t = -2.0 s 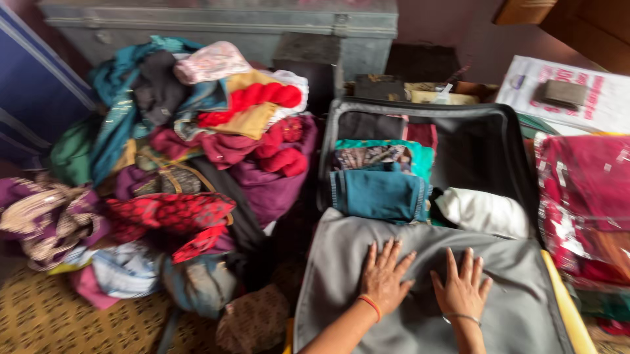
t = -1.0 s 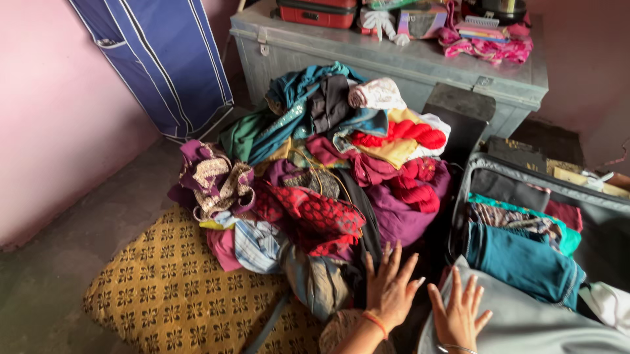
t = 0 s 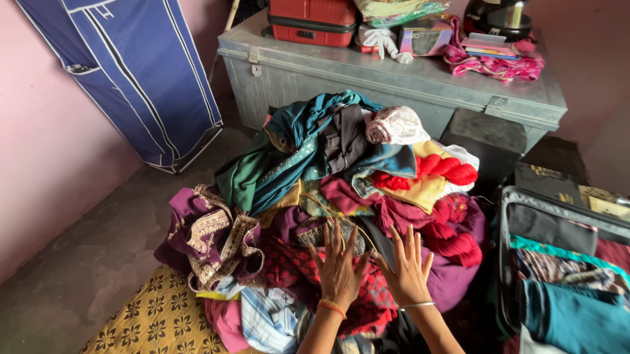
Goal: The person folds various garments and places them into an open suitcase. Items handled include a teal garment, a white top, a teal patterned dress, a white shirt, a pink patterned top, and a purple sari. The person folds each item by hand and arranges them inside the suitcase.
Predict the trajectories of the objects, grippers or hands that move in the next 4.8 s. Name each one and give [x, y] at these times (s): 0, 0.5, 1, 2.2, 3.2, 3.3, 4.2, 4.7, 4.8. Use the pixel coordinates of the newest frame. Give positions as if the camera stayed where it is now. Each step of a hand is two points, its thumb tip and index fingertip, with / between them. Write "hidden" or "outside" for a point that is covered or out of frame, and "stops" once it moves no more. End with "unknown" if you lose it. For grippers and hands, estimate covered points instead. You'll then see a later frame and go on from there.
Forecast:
teal sequined dress: [300, 138] [300, 138] [300, 138] [383, 220] [368, 323] [373, 334] outside outside outside
left hand: [371, 252]/[355, 226] [342, 194]/[331, 166] [307, 170]/[287, 150] [385, 259]/[356, 246] outside outside outside outside outside
right hand: [375, 257]/[395, 228] [344, 193]/[358, 165] [303, 182]/[313, 153] [464, 329]/[458, 315] outside outside outside outside outside

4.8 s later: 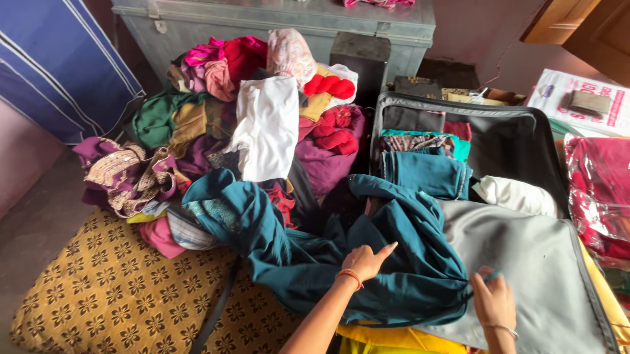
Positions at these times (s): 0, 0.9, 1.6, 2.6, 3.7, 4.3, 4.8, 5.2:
teal sequined dress: [359, 258] [405, 224] [398, 236] [402, 234] [401, 243] [514, 192] [452, 248] [449, 238]
left hand: [395, 242]/[373, 261] [320, 176]/[334, 182] [372, 199]/[377, 197] [382, 255]/[379, 234] [397, 187]/[366, 175] [468, 131]/[458, 100] [390, 197]/[396, 190] [476, 208]/[448, 189]
right hand: [473, 274]/[482, 271] [572, 233]/[555, 222] [485, 250]/[476, 238] [444, 267]/[437, 257] [496, 242]/[491, 244] [617, 175]/outside [553, 252]/[549, 240] [491, 211]/[492, 205]

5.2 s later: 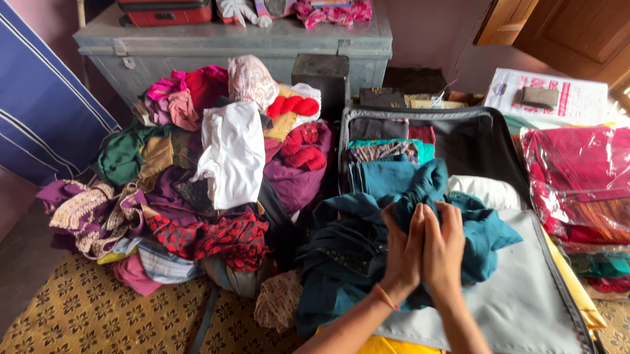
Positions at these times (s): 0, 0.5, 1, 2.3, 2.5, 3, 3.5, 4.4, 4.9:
teal sequined dress: [399, 246] [406, 233] [441, 201] [405, 227] [405, 221] [408, 204] [428, 182] [495, 125] [434, 212]
left hand: [416, 213]/[393, 198] [411, 192]/[401, 180] [463, 170]/[457, 152] [408, 320]/[382, 253] [393, 280]/[388, 247] [401, 201]/[398, 177] [394, 206]/[415, 171] [428, 180]/[432, 181] [367, 173]/[383, 178]
right hand: [433, 214]/[435, 208] [443, 235]/[451, 216] [421, 192]/[414, 177] [428, 309]/[432, 299] [434, 286]/[443, 266] [435, 197]/[440, 191] [476, 209]/[476, 200] [522, 106]/[588, 73] [486, 230]/[486, 206]

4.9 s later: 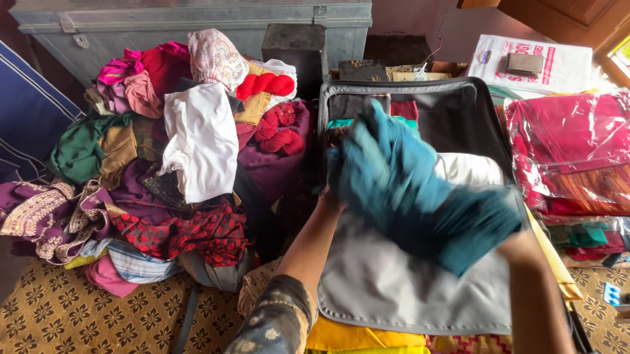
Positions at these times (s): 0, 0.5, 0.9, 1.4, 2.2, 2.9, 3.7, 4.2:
teal sequined dress: [413, 192] [394, 235] [387, 247] [386, 244] [390, 237] [386, 242] [384, 238] [380, 235]
left hand: [344, 153]/[362, 157] [382, 168]/[379, 135] [384, 231]/[388, 203] [388, 238]/[395, 228] [401, 343]/[398, 293] [377, 296]/[357, 269] [362, 319]/[362, 289] [371, 254]/[372, 250]
right hand: [466, 210]/[467, 186] [393, 338]/[389, 317] [384, 353]/[383, 326] [402, 346]/[406, 308] [430, 325]/[435, 307] [407, 302]/[411, 289] [415, 327]/[412, 303] [413, 268]/[431, 250]

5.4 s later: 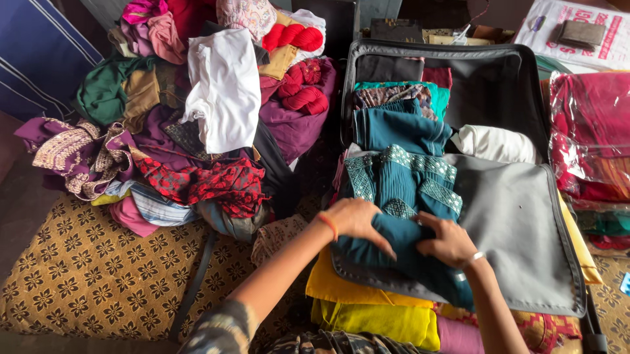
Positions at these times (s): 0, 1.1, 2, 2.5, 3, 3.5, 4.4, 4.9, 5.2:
teal sequined dress: [402, 216] [397, 225] [401, 205] [404, 235] [398, 217] [405, 222] [397, 220] [403, 223] [433, 193]
left hand: [385, 257]/[372, 229] [385, 238]/[377, 225] [381, 255]/[398, 213] [387, 257]/[382, 222] [395, 194]/[369, 180] [398, 218]/[356, 181] [389, 207]/[349, 208] [388, 196]/[362, 219] [422, 162]/[405, 175]
right hand: [420, 248]/[412, 218] [440, 241]/[426, 249] [413, 252]/[419, 213] [435, 257]/[425, 222] [440, 208]/[443, 188] [459, 208]/[453, 208] [443, 212]/[449, 212] [446, 214]/[444, 214] [476, 183]/[472, 185]

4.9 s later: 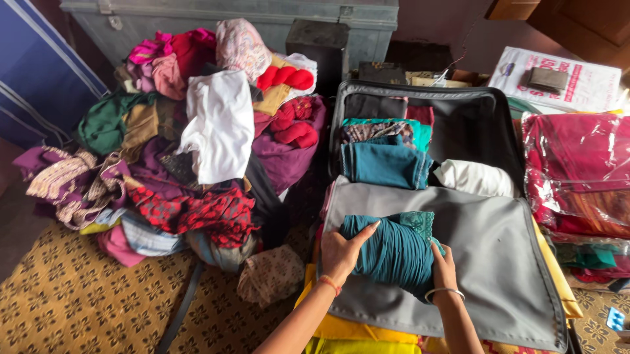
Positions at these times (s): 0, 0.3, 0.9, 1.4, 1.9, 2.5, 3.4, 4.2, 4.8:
teal sequined dress: [392, 251] [418, 222] [471, 127] [465, 133] [471, 134] [467, 137] [460, 137] stops
left hand: [375, 224]/[351, 246] [405, 191]/[392, 204] [468, 92]/[449, 116] [453, 115]/[444, 125] [468, 122]/[468, 113] [455, 151]/[461, 128] [455, 152]/[461, 127] [468, 146]/[471, 131] [460, 171]/[457, 152]
right hand: [435, 243]/[435, 243] [463, 212]/[461, 214] [511, 128]/[508, 137] [493, 131]/[502, 126] [487, 140]/[496, 132] [487, 134]/[490, 132] [475, 155]/[475, 142] [481, 162]/[488, 148] [476, 173]/[466, 165]

